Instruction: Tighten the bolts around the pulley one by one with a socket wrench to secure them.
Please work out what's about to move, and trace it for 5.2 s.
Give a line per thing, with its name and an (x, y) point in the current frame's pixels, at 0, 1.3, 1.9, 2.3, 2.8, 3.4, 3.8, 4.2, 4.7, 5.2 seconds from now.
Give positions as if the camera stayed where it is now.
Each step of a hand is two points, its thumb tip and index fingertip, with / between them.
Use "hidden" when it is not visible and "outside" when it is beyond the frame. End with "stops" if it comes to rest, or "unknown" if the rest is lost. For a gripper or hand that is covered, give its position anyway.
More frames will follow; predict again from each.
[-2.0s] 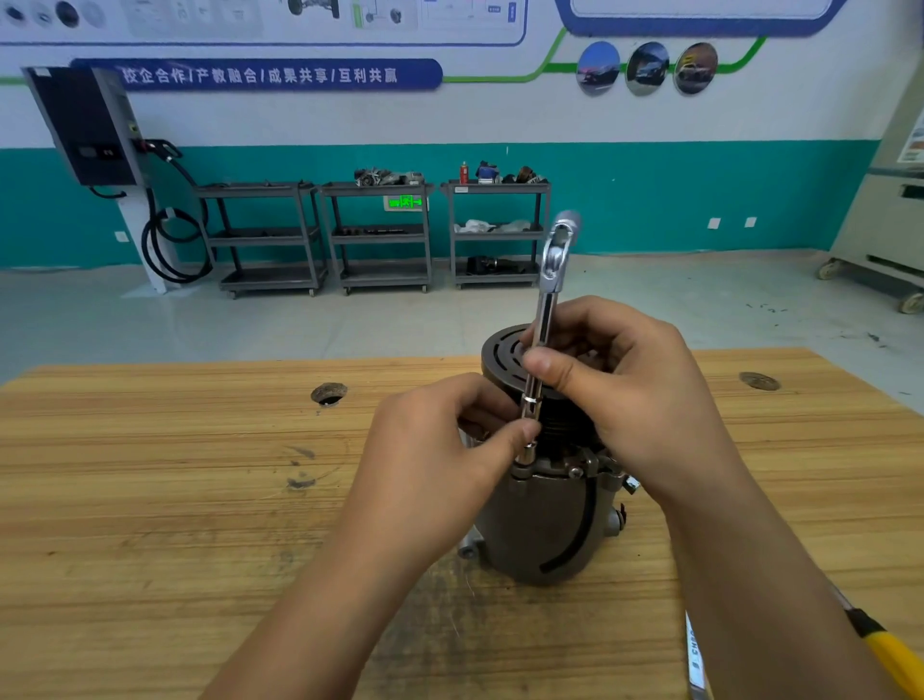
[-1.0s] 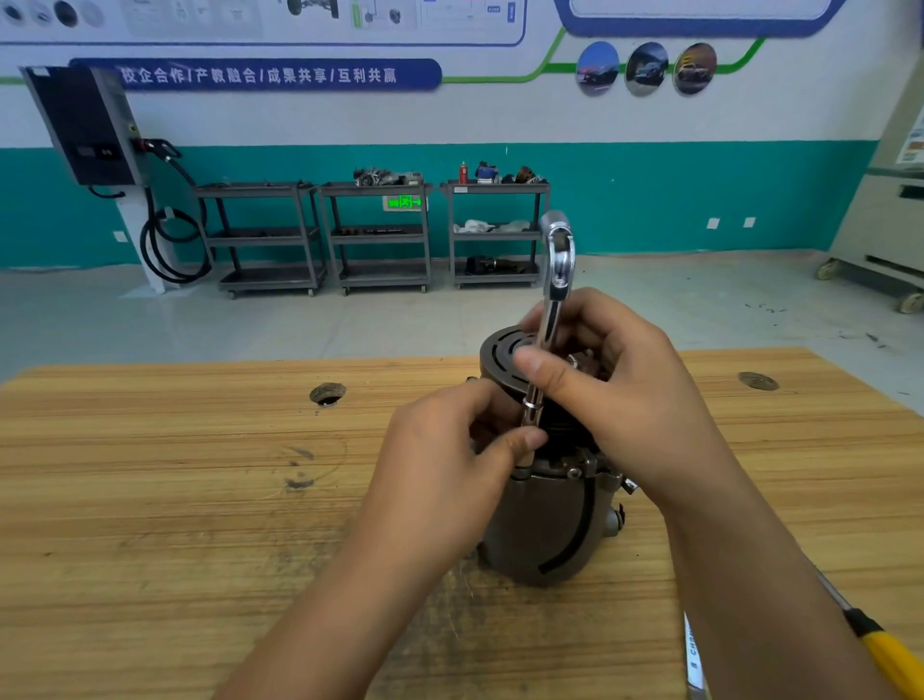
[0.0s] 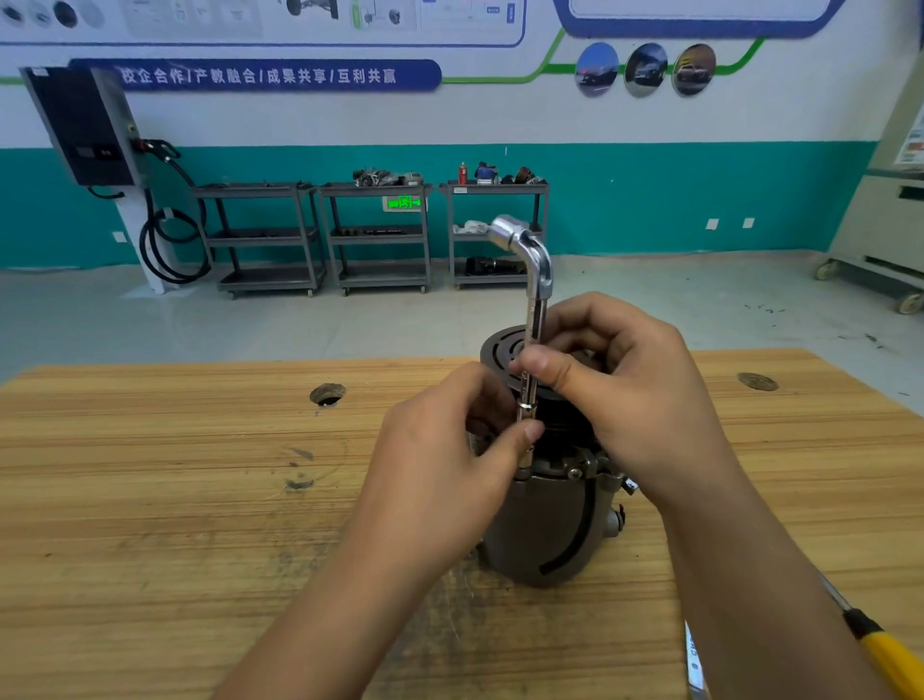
chrome L-shaped socket wrench: (533, 338) (529, 348) (524, 361) (526, 370) (582, 312) (652, 357) (653, 356) (655, 353) (646, 344) (658, 345)
left hand: (545, 425)/(523, 420) (537, 424)/(533, 432) (553, 518)/(486, 353) (560, 517)/(461, 347) (557, 502)/(455, 369) (557, 500)/(465, 379) stops
right hand: (507, 355)/(525, 337) (534, 238)/(495, 240) (497, 246)/(482, 285) (467, 246)/(493, 293) (598, 129)/(556, 194) (646, 215)/(623, 274) (639, 234)/(612, 268) (650, 309)/(634, 304) (616, 352)/(628, 330) (619, 367)/(620, 362)

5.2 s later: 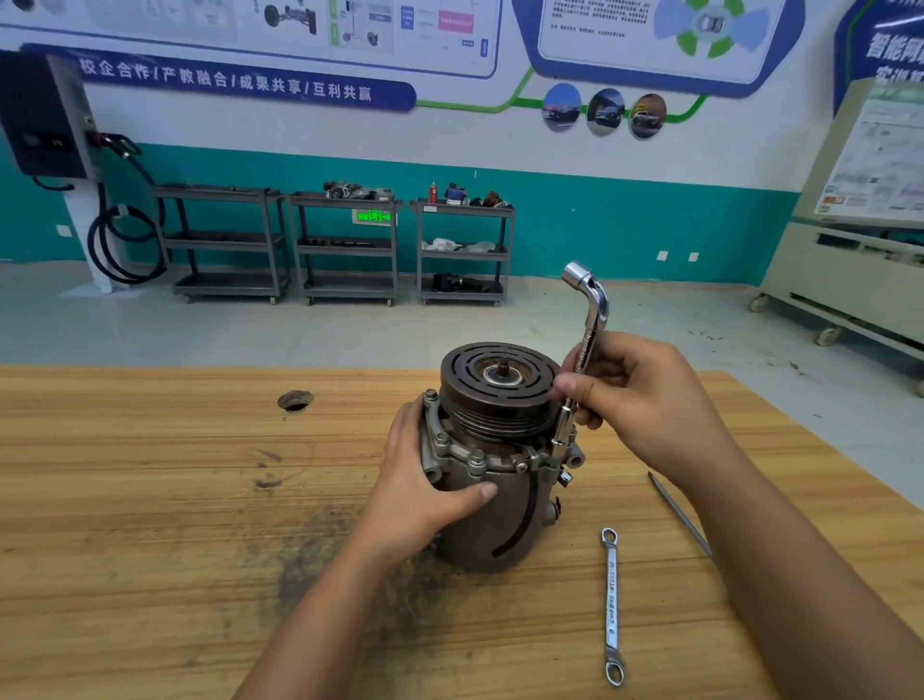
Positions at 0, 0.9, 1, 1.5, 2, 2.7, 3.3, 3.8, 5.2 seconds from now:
chrome L-shaped socket wrench: (582, 361) (572, 373) (573, 368) (615, 325) (585, 355) (591, 357) (593, 359) (595, 353) (580, 315)
gray metal compressor with pulley: (495, 460) (495, 458) (496, 460) (498, 458) (498, 459) (498, 459) (498, 459) (497, 459) (536, 478)
left hand: (499, 488)/(433, 387) (500, 487)/(432, 387) (499, 487)/(434, 388) (500, 489)/(430, 388) (500, 489)/(430, 388) (501, 490)/(431, 388) (501, 489)/(432, 387) (501, 491)/(432, 386) (531, 507)/(472, 394)
right hand: (553, 378)/(552, 373) (573, 253)/(572, 291) (576, 254)/(556, 285) (631, 194)/(601, 239) (588, 247)/(554, 278) (566, 358)/(579, 357) (590, 330)/(578, 326) (671, 249)/(607, 293) (585, 260)/(579, 281)

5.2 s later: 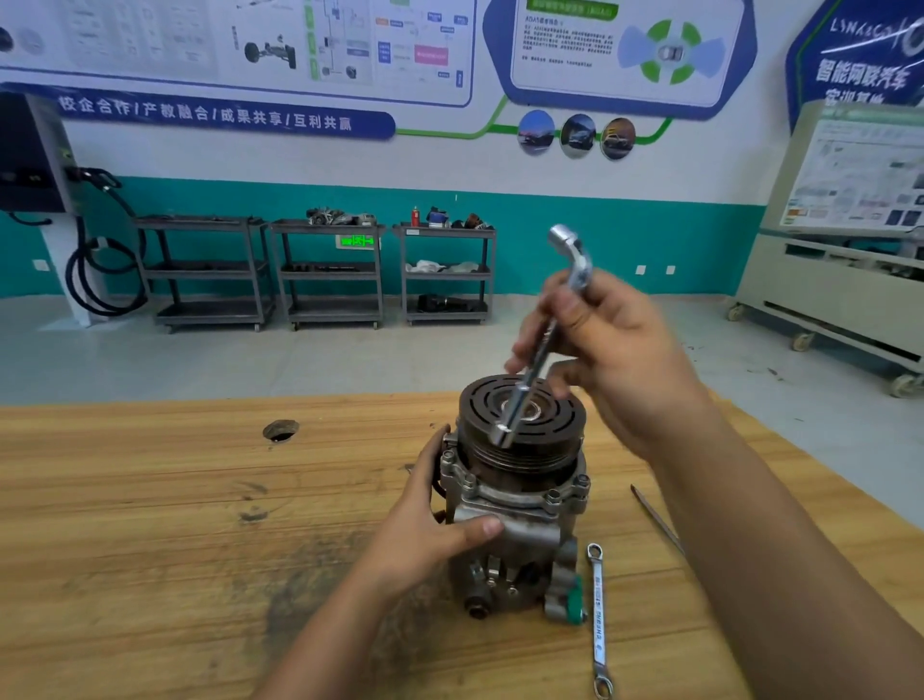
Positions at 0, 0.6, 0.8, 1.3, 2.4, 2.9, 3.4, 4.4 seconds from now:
chrome L-shaped socket wrench: (546, 342) (581, 399) (585, 400) (582, 407) (620, 386) (585, 388) (592, 391) (622, 362)
left hand: (512, 527)/(453, 418) (505, 518)/(451, 429) (506, 516)/(455, 431) (507, 516)/(451, 431) (551, 528)/(436, 437) (548, 530)/(435, 438) (545, 530)/(434, 438) (537, 531)/(433, 438)
right hand: (548, 292)/(544, 310) (578, 371)/(560, 383) (583, 387)/(562, 398) (563, 411)/(566, 404) (616, 376)/(597, 371) (586, 375)/(567, 376) (588, 379)/(572, 387) (614, 338)/(614, 345)

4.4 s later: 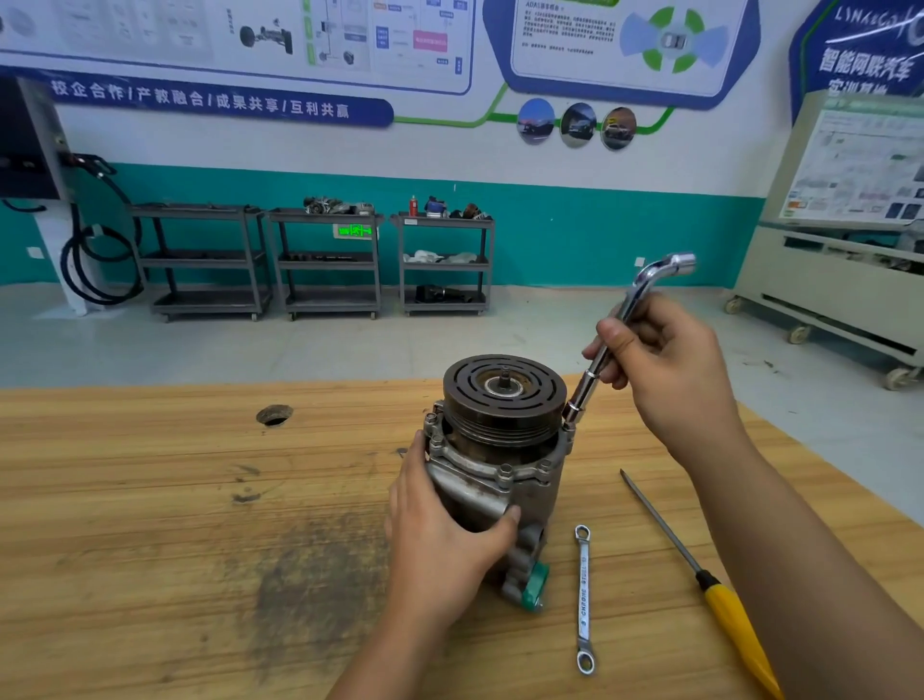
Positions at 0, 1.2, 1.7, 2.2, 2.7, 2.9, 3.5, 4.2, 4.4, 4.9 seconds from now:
chrome L-shaped socket wrench: (608, 342) (622, 312) (582, 354) (578, 356) (549, 369) (540, 374) (553, 334) (531, 371) stops
gray metal compressor with pulley: (498, 473) (494, 477) (489, 475) (489, 476) (483, 474) (480, 474) (479, 476) (456, 481) stops
left hand: (523, 510)/(422, 419) (465, 492)/(411, 421) (432, 477)/(401, 416) (431, 472)/(397, 415) (350, 462)/(345, 437) (392, 446)/(368, 427) (546, 501)/(431, 401) (471, 509)/(384, 398) (464, 511)/(382, 399) (462, 503)/(379, 400)
right hand: (600, 318)/(600, 325) (611, 288)/(612, 296) (585, 329)/(563, 338) (563, 346)/(565, 348) (526, 359)/(551, 368) (507, 354)/(543, 370) (543, 297)/(541, 311) (530, 343)/(508, 350) (527, 346)/(505, 351) (519, 348)/(513, 348)

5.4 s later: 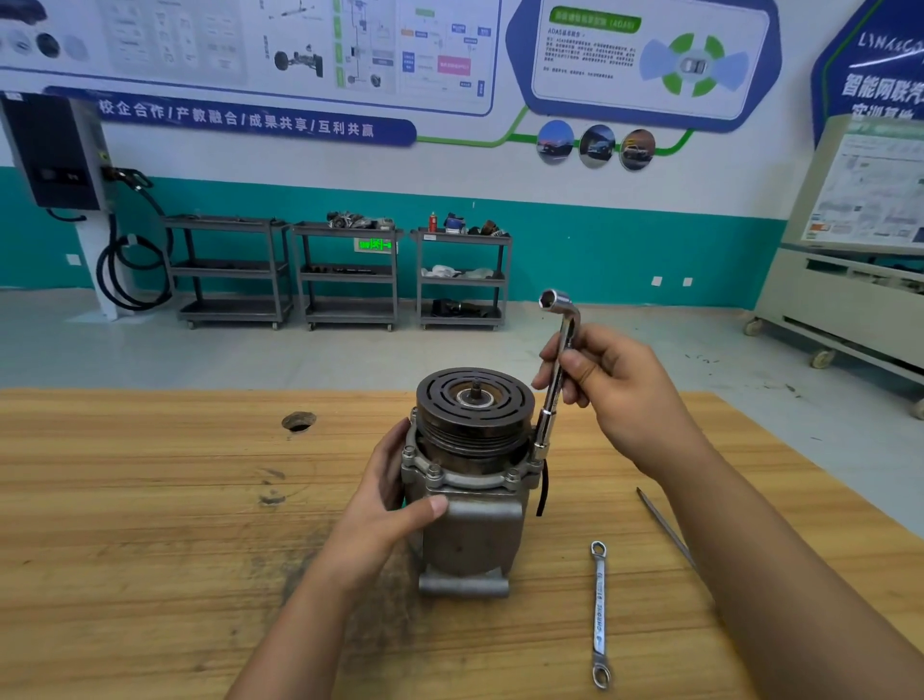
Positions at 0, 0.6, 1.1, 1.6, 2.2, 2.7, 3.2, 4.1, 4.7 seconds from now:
chrome L-shaped socket wrench: (557, 372) (550, 379) (575, 355) (568, 360) (542, 382) (539, 384) (537, 383) (534, 392) (524, 392)
gray metal compressor with pulley: (472, 485) (472, 484) (463, 481) (464, 474) (462, 481) (460, 482) (459, 482) (453, 489) (450, 489)
left hand: (450, 509)/(414, 423) (449, 509)/(412, 423) (417, 479)/(407, 422) (488, 487)/(399, 436) (435, 495)/(411, 431) (428, 495)/(410, 435) (430, 494)/(402, 429) (401, 494)/(397, 431) (398, 493)/(391, 432)
right hand: (561, 352)/(539, 353) (542, 361)/(536, 364) (583, 333)/(563, 329) (578, 337)/(558, 332) (546, 354)/(527, 356) (544, 358)/(524, 363) (536, 362)/(523, 361) (541, 362)/(520, 368) (526, 359)/(510, 367)

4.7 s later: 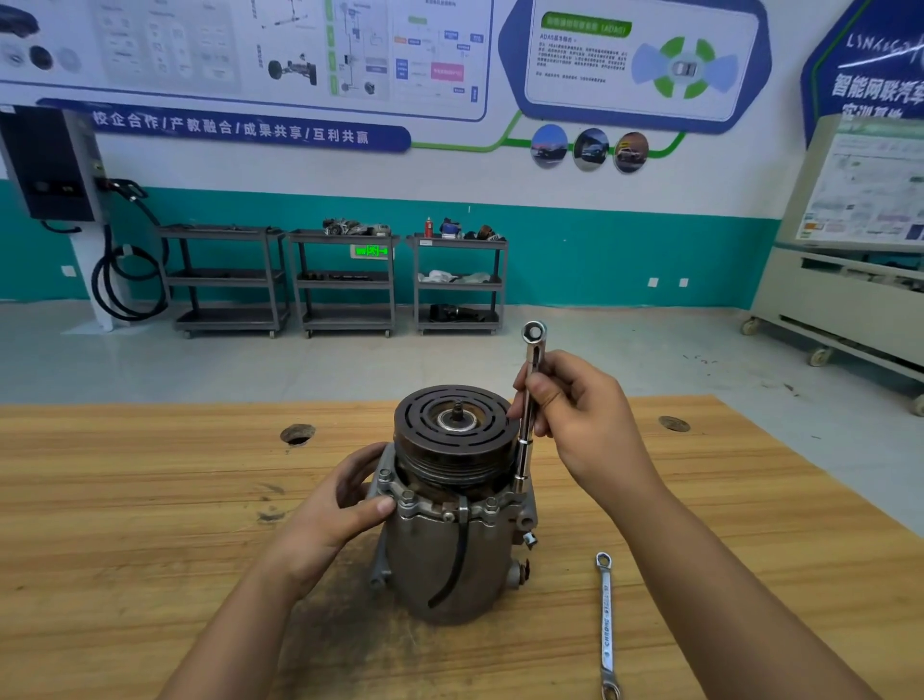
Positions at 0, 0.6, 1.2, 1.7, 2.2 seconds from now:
chrome L-shaped socket wrench: (527, 407) (551, 381) (622, 446) (654, 578) (652, 591)
left hand: (400, 511)/(392, 447) (397, 518)/(383, 455) (407, 524)/(374, 463) stops
right hand: (527, 372)/(511, 381) (539, 386)/(531, 385) (602, 430)/(613, 450) (639, 557)/(656, 593) (639, 565)/(650, 583)

